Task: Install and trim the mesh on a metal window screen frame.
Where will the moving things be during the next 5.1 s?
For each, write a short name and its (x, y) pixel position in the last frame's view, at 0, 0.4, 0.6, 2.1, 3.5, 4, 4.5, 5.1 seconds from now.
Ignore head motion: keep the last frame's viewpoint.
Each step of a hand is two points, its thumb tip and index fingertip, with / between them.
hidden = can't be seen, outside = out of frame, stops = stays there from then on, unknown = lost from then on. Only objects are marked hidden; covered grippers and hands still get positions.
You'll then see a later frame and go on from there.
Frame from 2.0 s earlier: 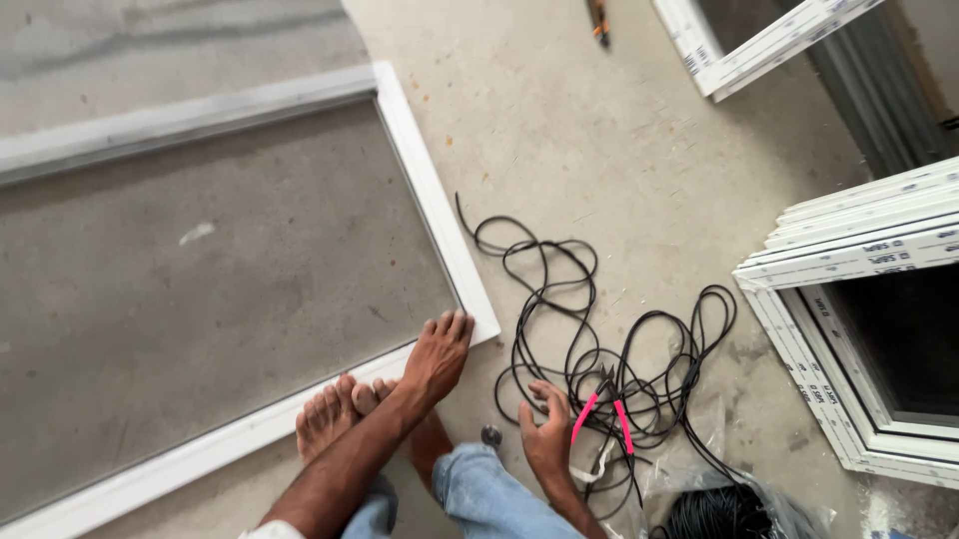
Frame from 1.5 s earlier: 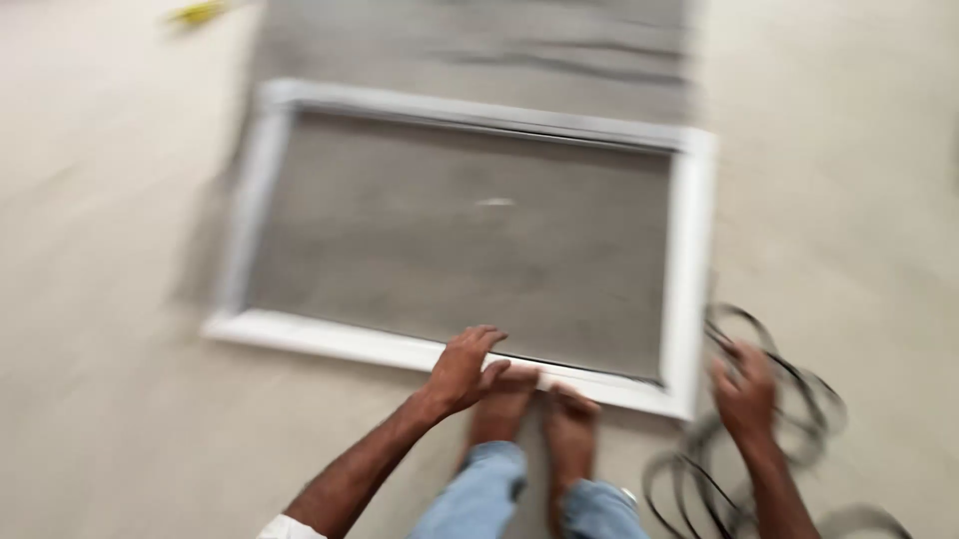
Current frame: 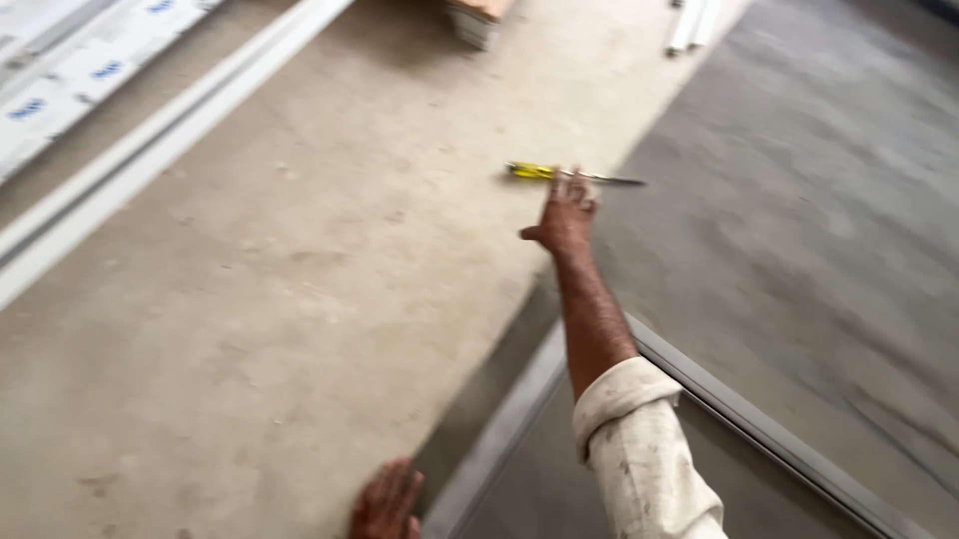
yellow-handled screwdriver: (569, 177) (560, 180) (547, 192) hidden outside outside outside outside
left hand: (412, 514)/(413, 474) (422, 500)/(420, 475) (414, 502)/(416, 474) outside outside outside outside outside
right hand: (518, 238)/(558, 167) (512, 235)/(537, 163) (514, 235)/(525, 195) unknown

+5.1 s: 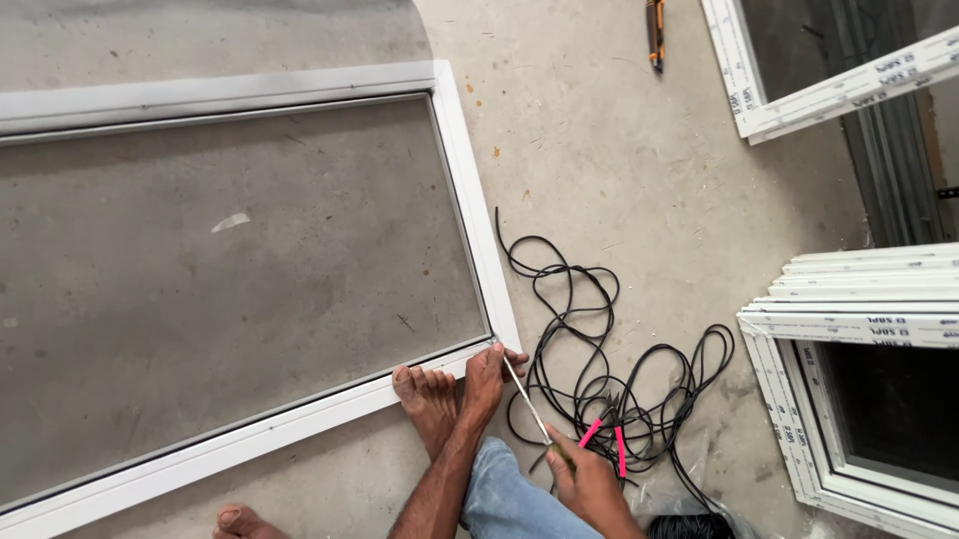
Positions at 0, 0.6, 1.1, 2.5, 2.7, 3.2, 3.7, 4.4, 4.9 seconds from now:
yellow-handled screwdriver: (541, 421) (546, 378) (542, 407) (558, 414) (553, 418) (563, 417) (562, 401) (549, 374) (555, 429)
left hand: (497, 344)/(514, 356) (497, 332)/(524, 347) (504, 328)/(523, 339) (509, 339)/(525, 348) (510, 340)/(527, 348) (510, 344)/(528, 351) (510, 344)/(532, 351) (520, 348)/(538, 363) (518, 355)/(536, 370)
right hand: (549, 455)/(547, 425) (562, 395)/(552, 380) (548, 429)/(546, 404) (568, 443)/(561, 417) (566, 449)/(562, 420) (577, 453)/(570, 417) (596, 453)/(573, 398) (585, 419)/(577, 406) (566, 457)/(556, 425)

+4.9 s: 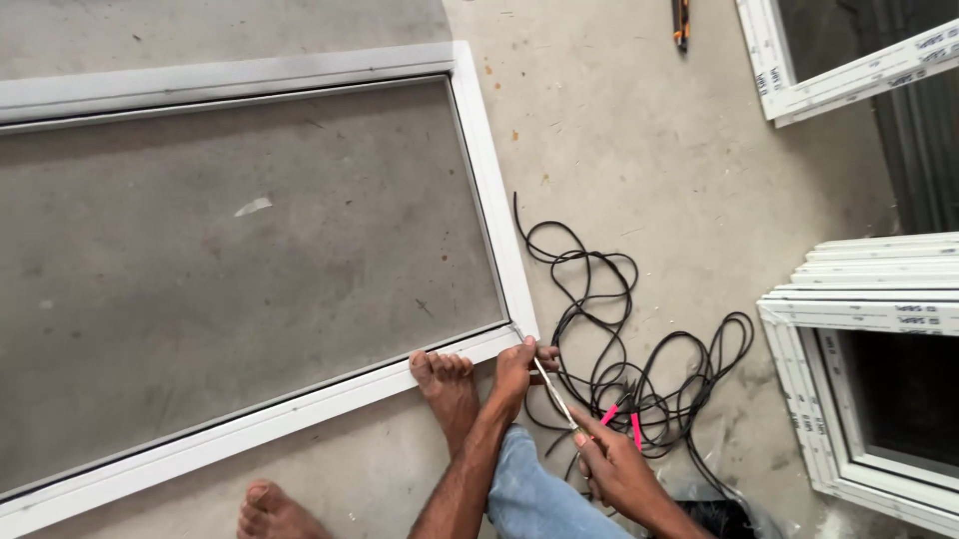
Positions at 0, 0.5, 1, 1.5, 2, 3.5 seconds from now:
yellow-handled screwdriver: (565, 412) (573, 409) (576, 404) (573, 393) (571, 402) (570, 411)
right hand: (576, 439)/(566, 408) (583, 434)/(571, 404) (583, 428)/(572, 402) (584, 420)/(575, 396) (579, 428)/(570, 398) (575, 433)/(568, 401)

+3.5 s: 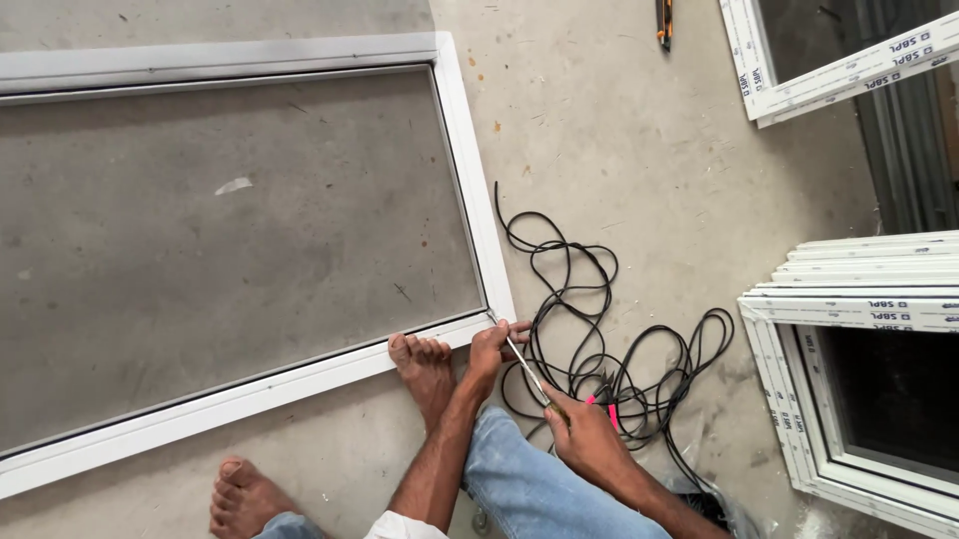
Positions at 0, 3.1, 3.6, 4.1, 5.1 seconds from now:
yellow-handled screwdriver: (541, 391) hidden (643, 316) stops
orange and black utility knife: (664, 21) (664, 21) (623, 88) (559, 206) (72, 491)
right hand: (546, 413)/(541, 383) (611, 93)/(664, 37) (602, 138)/(623, 101) (561, 237)/(567, 213) (157, 425)/(171, 421)

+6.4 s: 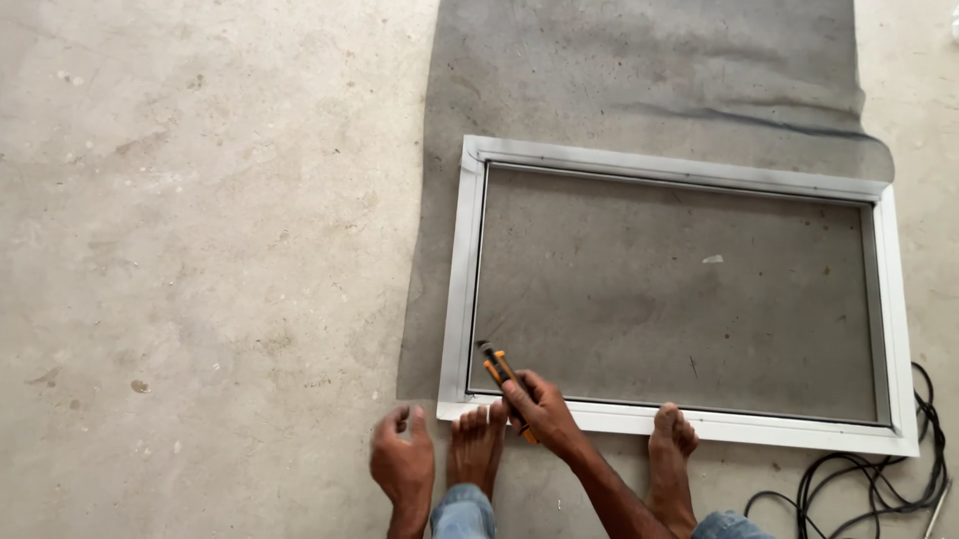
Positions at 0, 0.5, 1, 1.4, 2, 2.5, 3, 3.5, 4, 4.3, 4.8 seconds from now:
orange and black utility knife: (506, 389) (469, 408) (483, 406) (485, 407) (486, 406) (563, 329) (562, 361) (552, 368) (521, 371) (527, 346) (538, 229)
grey mesh sheet: (652, 90) (651, 113) (649, 117) (649, 117) (646, 117) (645, 111) (677, 116) (687, 120) (680, 65) (666, 38) (666, 38)
left hand: (427, 407)/(411, 411) (429, 369)/(435, 379) (446, 358)/(449, 368) (450, 364)/(454, 372) (448, 362)/(451, 369) (442, 380)/(433, 380) (462, 394)/(457, 396) (460, 406)/(433, 413) (451, 379)/(427, 384) (457, 361)/(443, 352) (490, 222)/(498, 194)
right hand: (510, 383)/(503, 387) (473, 425)/(476, 427) (485, 412)/(483, 426) (486, 410)/(484, 429) (489, 406)/(485, 424) (566, 321)/(556, 325) (567, 345)/(558, 353) (556, 353)/(547, 357) (519, 376)/(518, 369) (522, 338)/(521, 337) (535, 206)/(531, 217)

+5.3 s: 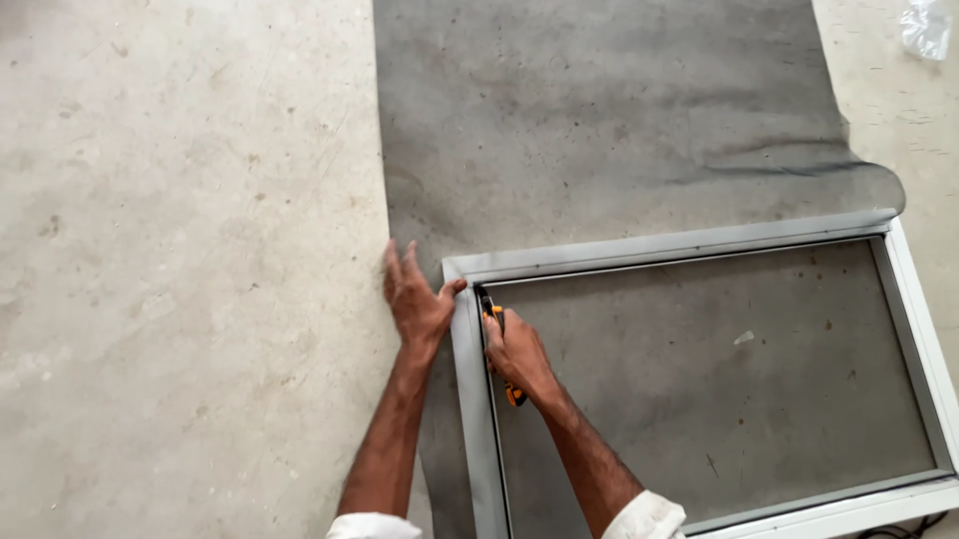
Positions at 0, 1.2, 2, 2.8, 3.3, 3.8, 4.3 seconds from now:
grey mesh sheet: (622, 157) (622, 157) (622, 157) (622, 157) (566, 192) (580, 220) (580, 232)
left hand: (465, 280)/(411, 244) (471, 276)/(463, 272) (465, 277)/(460, 273) (456, 282)/(421, 260) (434, 274)/(394, 279) (430, 279)/(421, 283) (426, 279)/(416, 282)
right hand: (487, 316)/(490, 331) (481, 305)/(497, 309) (475, 311)/(490, 318) (478, 321)/(491, 331) stops

